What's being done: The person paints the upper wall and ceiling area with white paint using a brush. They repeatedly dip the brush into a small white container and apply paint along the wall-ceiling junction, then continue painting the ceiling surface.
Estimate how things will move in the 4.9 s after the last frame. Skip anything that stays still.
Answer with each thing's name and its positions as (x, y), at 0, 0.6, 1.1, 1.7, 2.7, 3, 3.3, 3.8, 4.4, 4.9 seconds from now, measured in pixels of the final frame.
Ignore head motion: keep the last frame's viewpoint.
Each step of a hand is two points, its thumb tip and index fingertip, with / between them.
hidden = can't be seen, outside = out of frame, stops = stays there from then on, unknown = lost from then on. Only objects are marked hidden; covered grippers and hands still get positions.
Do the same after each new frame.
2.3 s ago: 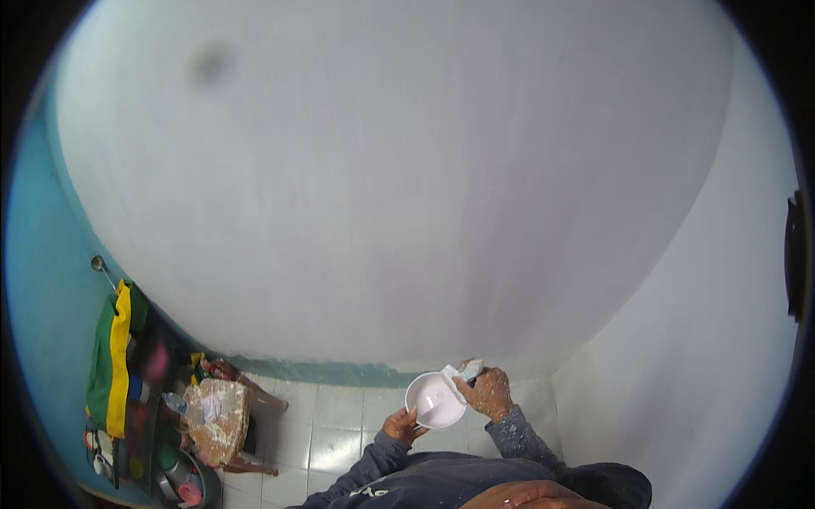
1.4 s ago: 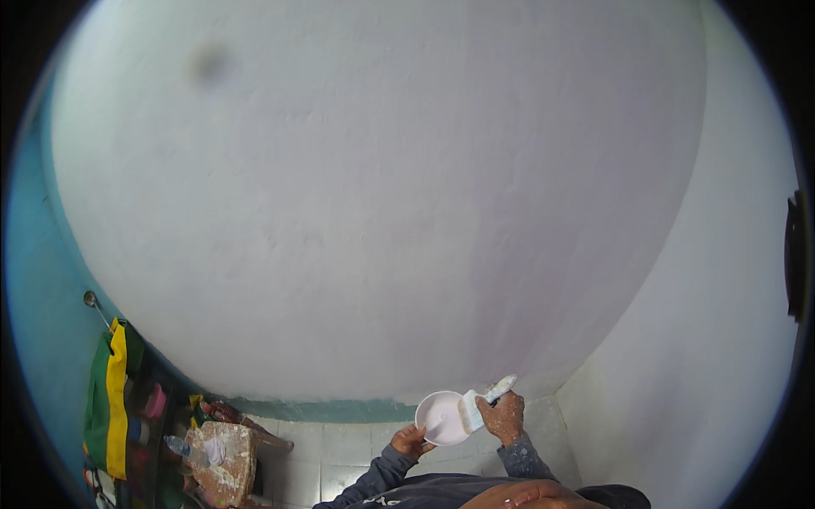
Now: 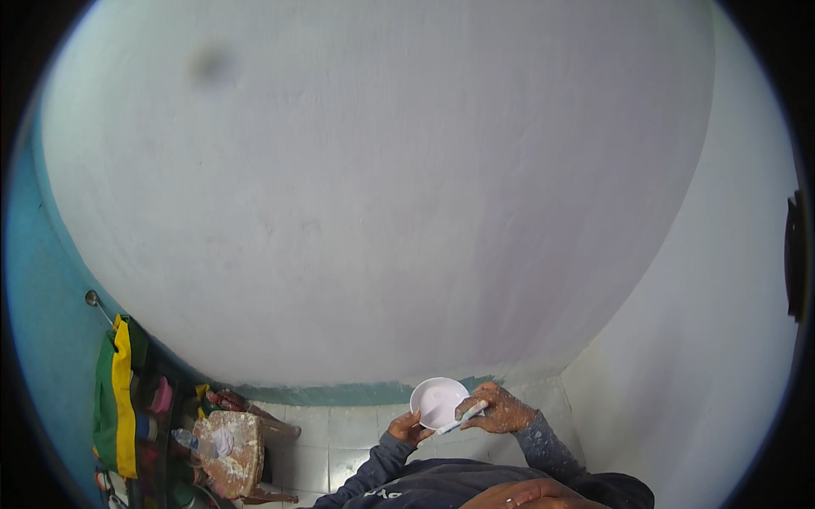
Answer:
small white paint container: (439, 403) (439, 403) (436, 403) (433, 386) (432, 402) (439, 401) (446, 391) (458, 389) stops
wide white paintbrush: (462, 417) (463, 418) (460, 420) (462, 402) (519, 258) (543, 155) (514, 69) (472, 48) (453, 66) (468, 24)
left hand: (415, 410)/(428, 407) (414, 409)/(428, 408) (412, 410)/(425, 406) (410, 394)/(422, 389) (405, 408)/(417, 407) (414, 408)/(427, 406) (423, 399)/(434, 397) (434, 400)/(443, 396) stops
right hand: (463, 428)/(461, 415) (466, 427)/(463, 419) (465, 430)/(460, 419) (466, 415)/(461, 402) (517, 266)/(526, 244) (534, 176)/(534, 149) (509, 89)/(509, 71) (476, 62)/(469, 37) (461, 70)/(454, 54) (472, 33)/(460, 21)

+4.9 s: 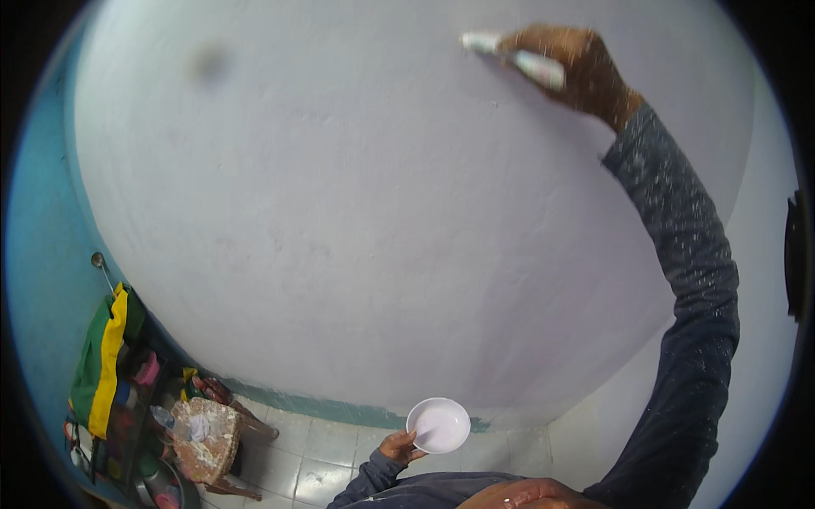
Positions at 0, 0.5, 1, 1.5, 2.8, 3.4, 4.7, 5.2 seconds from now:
wide white paintbrush: (509, 55) (515, 27) (520, 2) (504, 39) (507, 21) (473, 45) (465, 96) (467, 110)
right hand: (512, 64)/(501, 50) outside outside (507, 50)/(498, 30) (505, 22)/(492, 4) (478, 45)/(464, 32) (473, 106)/(458, 86) (473, 108)/(456, 95)

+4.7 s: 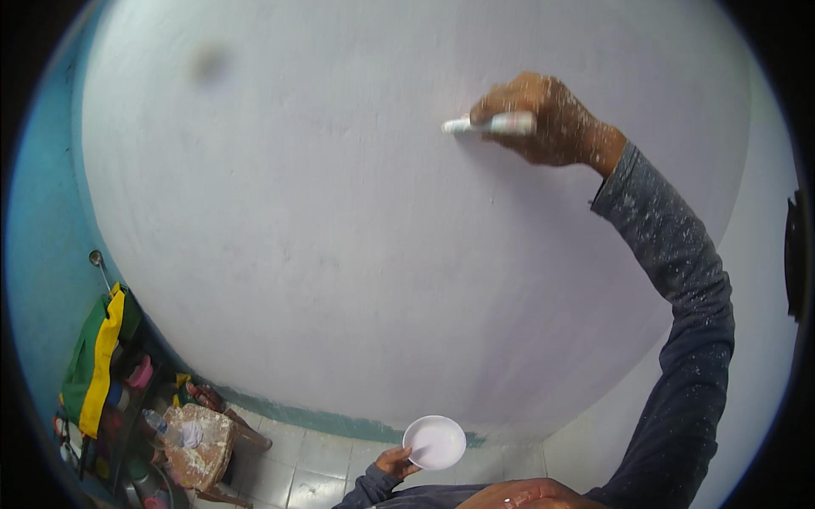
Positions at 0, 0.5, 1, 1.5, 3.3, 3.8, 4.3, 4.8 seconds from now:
small white paint container: (434, 443) (431, 443) (434, 441) (433, 440) (441, 449) (451, 453) (465, 462) (461, 461)
wide white paintbrush: (486, 125) (487, 138) (497, 36) (515, 25) (505, 139) (491, 212) (475, 261) (492, 163)
left hand: (408, 445)/(419, 442) (408, 446)/(419, 443) (409, 444)/(421, 442) (409, 443)/(421, 441) (415, 451)/(428, 448) (425, 457)/(436, 455) (439, 469)/(449, 463) (437, 472)/(445, 463)
right hand: (492, 134)/(481, 115) (491, 136)/(478, 123) (494, 53)/(492, 39) (500, 35)/(507, 34) (500, 168)/(495, 151) (496, 212)/(485, 200) (475, 252)/(472, 251) (492, 167)/(489, 161)

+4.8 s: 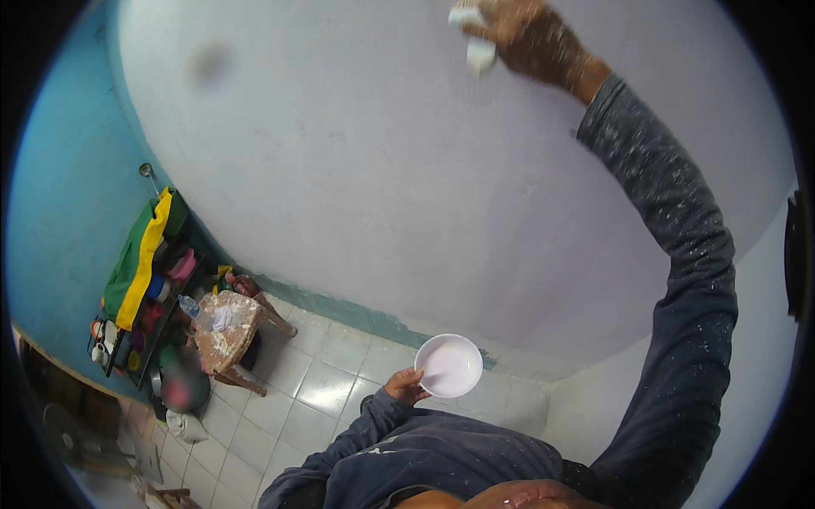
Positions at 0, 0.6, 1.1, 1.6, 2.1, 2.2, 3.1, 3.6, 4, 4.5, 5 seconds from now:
small white paint container: (448, 365) (424, 354) (428, 358) (430, 360) (414, 342) (409, 338) (390, 339) (386, 346) (401, 342) (412, 342) (411, 342)
wide white paintbrush: (475, 33) (478, 26) (470, 38) (456, 59) (448, 106) (449, 67) outside outside (451, 24) (453, 35) outside
left hand: (420, 368)/(434, 364) (395, 353)/(412, 351) (398, 351)/(417, 355) (402, 352)/(418, 357) (384, 337)/(403, 341) (380, 332)/(398, 336) (362, 331)/(379, 335) (357, 337)/(375, 343) (373, 336)/(391, 340) (383, 338)/(401, 339) (381, 339)/(400, 339)
right hand: (476, 38)/(471, 31) (477, 40)/(471, 26) (471, 49)/(456, 36) (458, 69)/(451, 56) (453, 105)/(442, 95) (456, 71)/(444, 61) outside outside (455, 34)/(440, 16) (464, 38)/(450, 23) outside

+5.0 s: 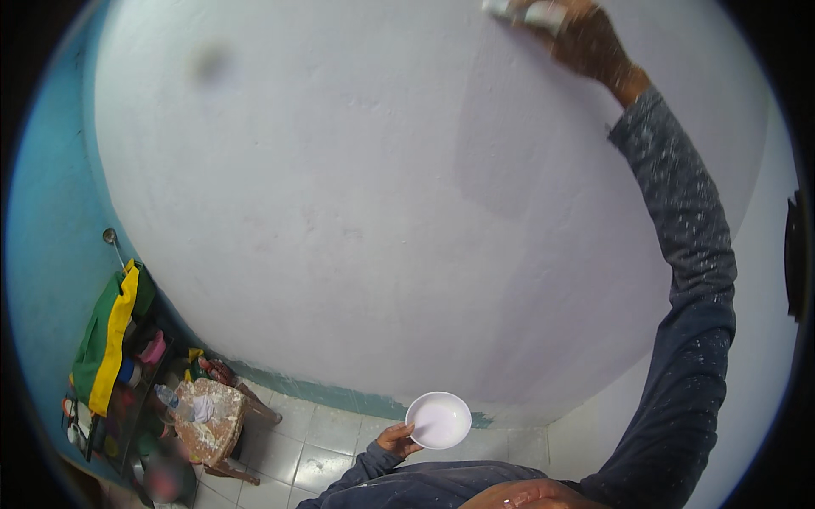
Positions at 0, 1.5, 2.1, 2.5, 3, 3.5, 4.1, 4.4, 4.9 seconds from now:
wide white paintbrush: (522, 13) (495, 116) (495, 4) outside (491, 44) (474, 40) outside (459, 139) (462, 109)
right hand: (519, 33)/(512, 20) (503, 109)/(489, 99) (499, 9)/(488, 2) outside (499, 52)/(483, 32) (476, 39)/(465, 33) (473, 9)/outside (465, 129)/(456, 129) (464, 115)/(458, 108)

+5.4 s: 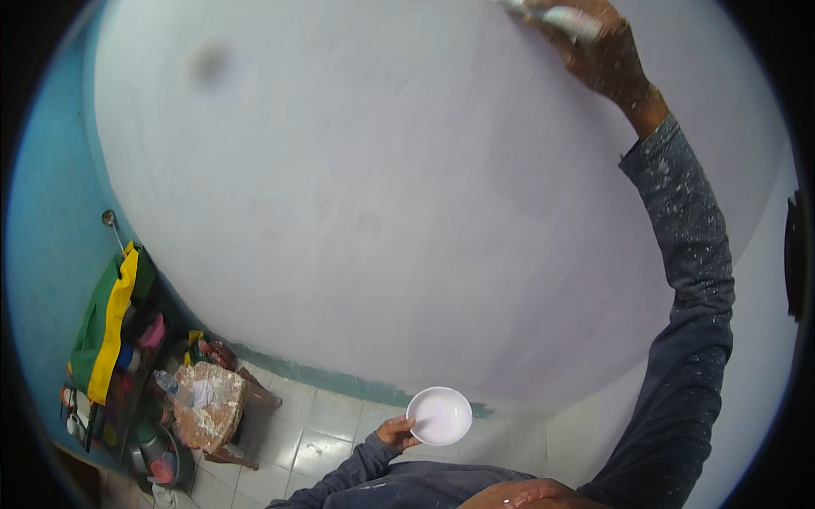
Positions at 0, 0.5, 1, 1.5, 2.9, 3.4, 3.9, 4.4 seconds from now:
wide white paintbrush: (548, 17) (520, 84) (480, 184) (491, 184) (455, 281) (465, 241) (506, 192) (508, 212)
right hand: (535, 34)/(525, 20) (517, 101)/(512, 87) (487, 183)/(479, 173) (496, 192)/(485, 184) (458, 281)/(451, 276) (466, 249)/(454, 244) (500, 206)/(493, 190) (507, 223)/(501, 211)

